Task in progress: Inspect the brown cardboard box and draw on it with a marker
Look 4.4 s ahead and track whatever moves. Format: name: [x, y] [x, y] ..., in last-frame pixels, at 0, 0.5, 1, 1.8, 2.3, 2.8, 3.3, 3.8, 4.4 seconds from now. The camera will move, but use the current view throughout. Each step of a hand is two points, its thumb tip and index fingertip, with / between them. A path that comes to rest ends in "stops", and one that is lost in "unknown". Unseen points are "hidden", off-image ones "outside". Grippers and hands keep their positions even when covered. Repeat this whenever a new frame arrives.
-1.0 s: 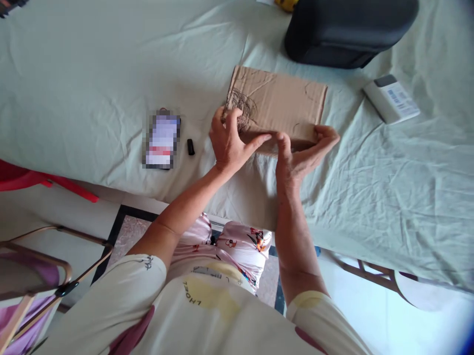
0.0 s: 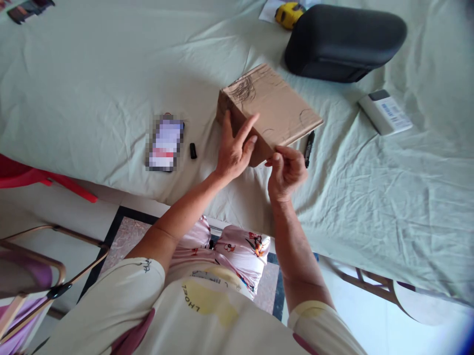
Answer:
brown cardboard box: [267, 110] [273, 110] [275, 107] [272, 105] [283, 105] [285, 104] [288, 104] [281, 107] [282, 113]
left hand: [253, 137]/[252, 115] [268, 156]/[264, 127] [252, 141]/[257, 121] [241, 134]/[236, 124] [256, 142]/[238, 125] [254, 140]/[238, 116] [231, 126]/[238, 115] [233, 124]/[235, 114] [228, 125]/[234, 120]

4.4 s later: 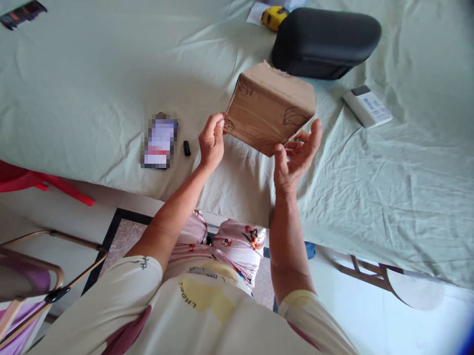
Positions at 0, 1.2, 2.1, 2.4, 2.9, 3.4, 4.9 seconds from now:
brown cardboard box: [269, 107] [270, 100] [275, 106] [268, 102] [257, 111] [262, 105] [267, 105]
right hand: [277, 143]/[310, 114] [244, 150]/[252, 144] [324, 138]/[312, 137] [310, 136]/[303, 139] [295, 140]/[294, 124] [283, 141]/[305, 115] [288, 141]/[286, 138]

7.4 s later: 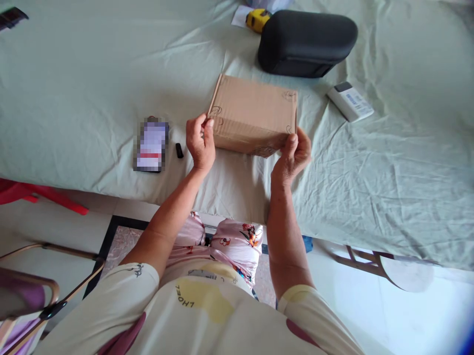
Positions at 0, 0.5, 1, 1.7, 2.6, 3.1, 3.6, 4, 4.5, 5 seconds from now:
brown cardboard box: [253, 114] [251, 107] [252, 105] [260, 108] [239, 103] [244, 79] [260, 90] [266, 90] [252, 82] [257, 91]
left hand: [208, 122]/[207, 115] [208, 120]/[206, 123] [208, 121]/[205, 124] [242, 135]/[210, 107] [231, 124]/[233, 129] [241, 129]/[235, 111] [245, 132]/[237, 118] [242, 136]/[237, 129] [234, 134]/[228, 135] [243, 141]/[223, 131]

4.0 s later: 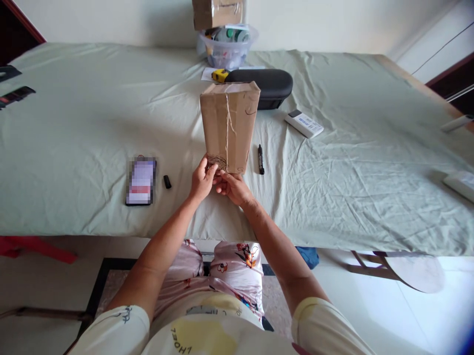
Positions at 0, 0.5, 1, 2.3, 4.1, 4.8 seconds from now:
brown cardboard box: [230, 127] [219, 122] [224, 128] [231, 125] [229, 147] [223, 139]
left hand: [218, 163]/[215, 157] [212, 162]/[208, 163] [221, 167]/[203, 160] [210, 160]/[198, 154] [213, 158]/[205, 156] [189, 153]/[185, 152]
right hand: [217, 167]/[215, 177] [229, 163]/[243, 155] [223, 169]/[232, 162] [227, 166]/[225, 166] [256, 157]/[255, 149] [244, 162]/[247, 156]

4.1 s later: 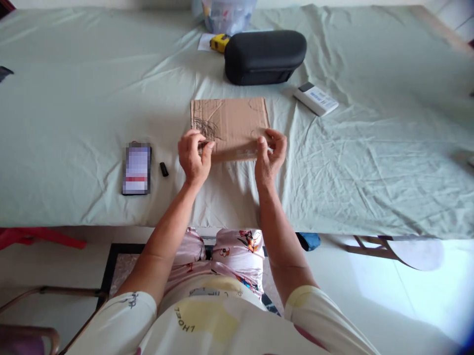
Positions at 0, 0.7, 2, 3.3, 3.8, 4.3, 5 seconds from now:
brown cardboard box: [230, 128] [222, 119] [231, 117] [230, 119] [232, 118] [235, 118] [236, 120]
black marker pen: [269, 139] [269, 139] hidden hidden [277, 138] [252, 150] [196, 174]
left hand: [212, 141]/[203, 140] [185, 137]/[181, 137] [192, 136]/[185, 140] [201, 138]/[195, 121] [202, 135]/[205, 127] [204, 133]/[205, 127] [203, 140]/[201, 127]
right hand: [260, 139]/[258, 129] [247, 145]/[250, 139] [255, 143]/[257, 145] [258, 150]/[255, 147] [286, 135]/[277, 126] [273, 147]/[260, 136] [214, 165]/[212, 161]

